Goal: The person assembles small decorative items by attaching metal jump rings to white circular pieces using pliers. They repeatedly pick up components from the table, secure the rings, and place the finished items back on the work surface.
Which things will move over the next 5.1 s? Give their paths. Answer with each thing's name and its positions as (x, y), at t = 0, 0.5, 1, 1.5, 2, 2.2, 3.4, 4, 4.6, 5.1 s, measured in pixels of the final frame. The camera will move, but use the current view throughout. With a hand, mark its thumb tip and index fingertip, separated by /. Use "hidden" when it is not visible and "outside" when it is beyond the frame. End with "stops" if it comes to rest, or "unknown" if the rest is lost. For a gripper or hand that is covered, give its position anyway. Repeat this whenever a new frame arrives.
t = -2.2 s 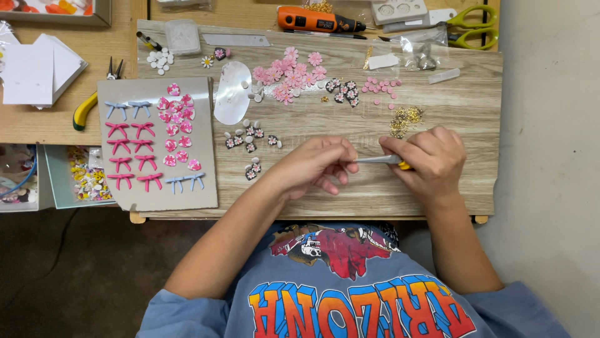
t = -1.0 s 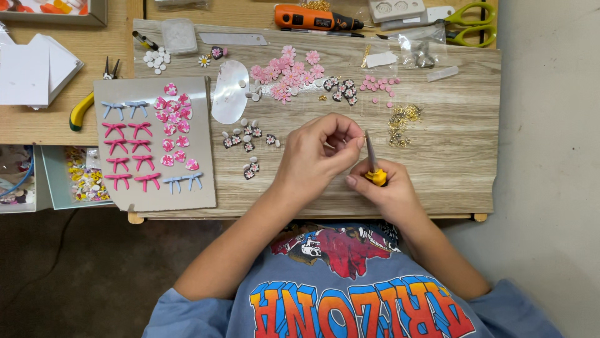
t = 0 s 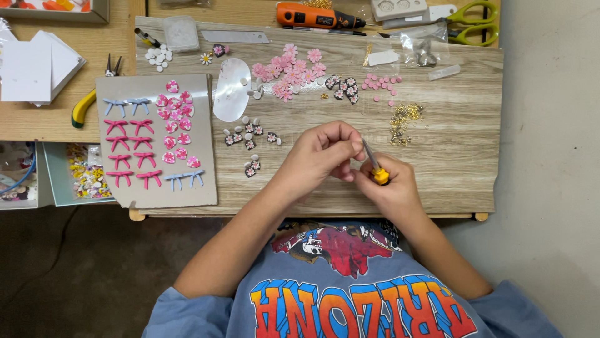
yellow-handled needle-nose pliers: (378, 170) (384, 167) (384, 166) (381, 166) (342, 130) (328, 117) (347, 122) (376, 159) (377, 158) (380, 151)
tiny metal jump ring: (362, 140) hidden hidden hidden hidden hidden hidden hidden hidden (346, 152)
left hand: (359, 146)/(362, 145) (349, 145)/(345, 146) (341, 154)/(333, 148) (330, 151)/(326, 147) (261, 100)/(263, 91) (253, 91)/(256, 88) (287, 111)/(291, 97) (341, 146)/(350, 154) (339, 149)/(349, 133) (343, 155)/(355, 143)
right hand: (353, 175)/(363, 182) (363, 175)/(369, 183) (364, 174)/(370, 182) (360, 173)/(366, 182) (324, 140)/(334, 148) (311, 128)/(320, 134) (326, 130)/(338, 143) (353, 165)/(357, 174) (340, 163)/(339, 152) (349, 158)/(351, 150)

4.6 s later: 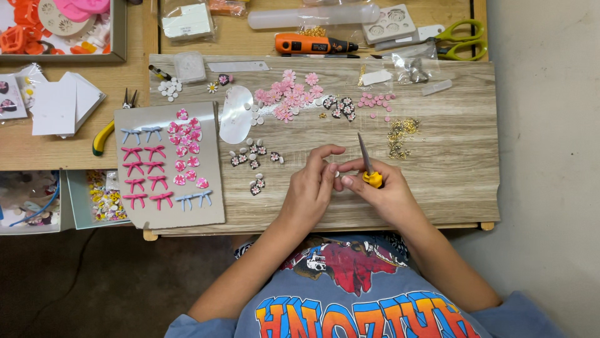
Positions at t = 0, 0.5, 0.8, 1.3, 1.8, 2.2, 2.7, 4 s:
yellow-handled needle-nose pliers: (370, 173) (374, 166) (371, 166) (374, 165) (377, 167) (364, 188) (360, 192) (373, 185)
small white round piece: (337, 174) (342, 173) (341, 175) (345, 172) (335, 165) (329, 157) (335, 160) (335, 175)
tiny metal jump ring: hidden (339, 169) (334, 165) (341, 168) (340, 163) (335, 154) (339, 155) (338, 173)
left hand: (333, 166)/(342, 151) (337, 172)/(348, 160) (330, 166)/(341, 157) (344, 173)/(351, 159) (337, 170)/(342, 158) (329, 160)/(331, 144) (329, 162)/(329, 150) (334, 174)/(336, 167)
right hand: (335, 179)/(334, 168) (344, 174)/(347, 166) (343, 172)/(345, 168) (349, 171)/(349, 166) (351, 172)/(350, 166) (342, 198)/(341, 195) (340, 208)/(338, 208) (357, 183)/(352, 174)

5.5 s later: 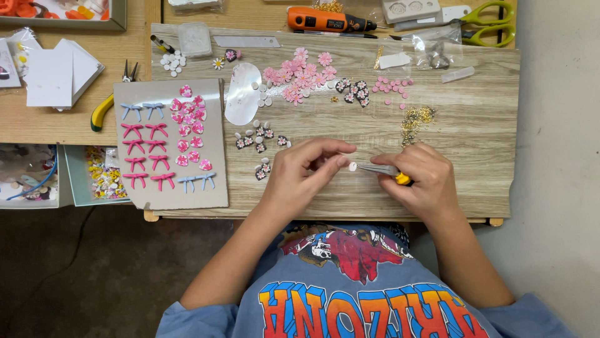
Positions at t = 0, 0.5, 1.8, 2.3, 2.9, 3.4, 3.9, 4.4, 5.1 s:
yellow-handled needle-nose pliers: (396, 174) (401, 169) (407, 159) (403, 168) (399, 170) (397, 175) stops
small white round piece: (352, 166) (359, 158) (364, 148) (360, 157) (360, 161) (369, 164) (371, 167) (371, 164) (368, 160)
dark charm with pink flower: (349, 98) (349, 98) (356, 125) (353, 141) (360, 143) (365, 151) stops
tiny metal jump ring: (357, 165) (363, 157) (368, 147) (362, 153) (364, 159) (370, 158) (373, 162) hidden hidden
left hand: (345, 157)/(350, 152) (352, 151)/(342, 154) (361, 136)/(366, 110) (354, 148)/(356, 128) (359, 147)/(366, 127) (361, 157)/(368, 136) stops
right hand: (374, 172)/(374, 162) (381, 167)/(384, 155) (389, 158)/(390, 147) (380, 167)/(382, 156) (377, 171)/(376, 162) (369, 180)/(369, 178) (368, 190)/(365, 190) (368, 192)/(367, 191) (368, 186)/(367, 187)

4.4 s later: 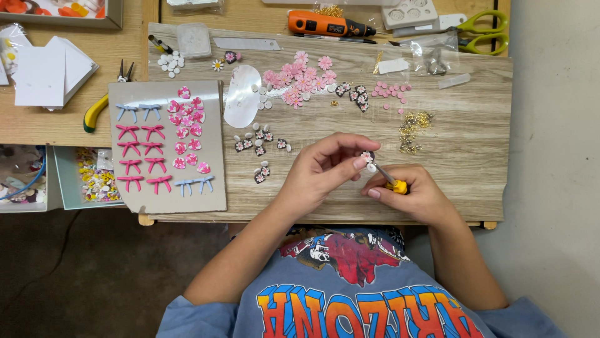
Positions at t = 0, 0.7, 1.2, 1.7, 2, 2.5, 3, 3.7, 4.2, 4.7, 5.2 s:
left hand: (366, 162)/(375, 143) (366, 162)/(373, 142) (365, 160)/(369, 140) (364, 160)/(366, 142) (361, 161)/(366, 157) (361, 159)/(372, 162) (362, 162)/(366, 156) (361, 160)/(372, 157) (364, 161)/(376, 160) (360, 158)/(371, 154) (360, 161)/(368, 154)
right hand: (369, 195)/(367, 194) (369, 189)/(367, 190) (368, 190)/(366, 190) (368, 195)/(366, 193) (366, 197)/(365, 196) (363, 198)/(362, 196) (366, 196)/(365, 194) (369, 182)/(371, 181) (366, 189)/(369, 191) (361, 189)/(362, 192) (366, 193)/(362, 195)

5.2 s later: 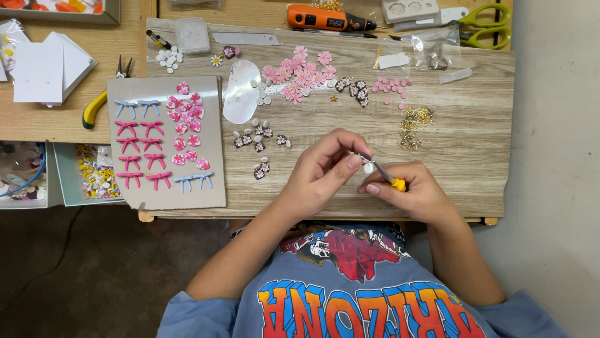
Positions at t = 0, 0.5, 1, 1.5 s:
yellow-handled needle-nose pliers: (393, 180) (397, 177) stops
dark charm with pink flower: (364, 157) (362, 160) (356, 171) hidden
tiny metal jump ring: (370, 161) (371, 161) (363, 173) (366, 175)
left hand: (360, 157)/(368, 150) (358, 164)/(366, 153) (361, 174)/(361, 167) (362, 174)/(364, 169)
right hand: (366, 189)/(362, 191) (369, 180)/(369, 181) (389, 155)/(390, 150) (380, 160)/(380, 156)

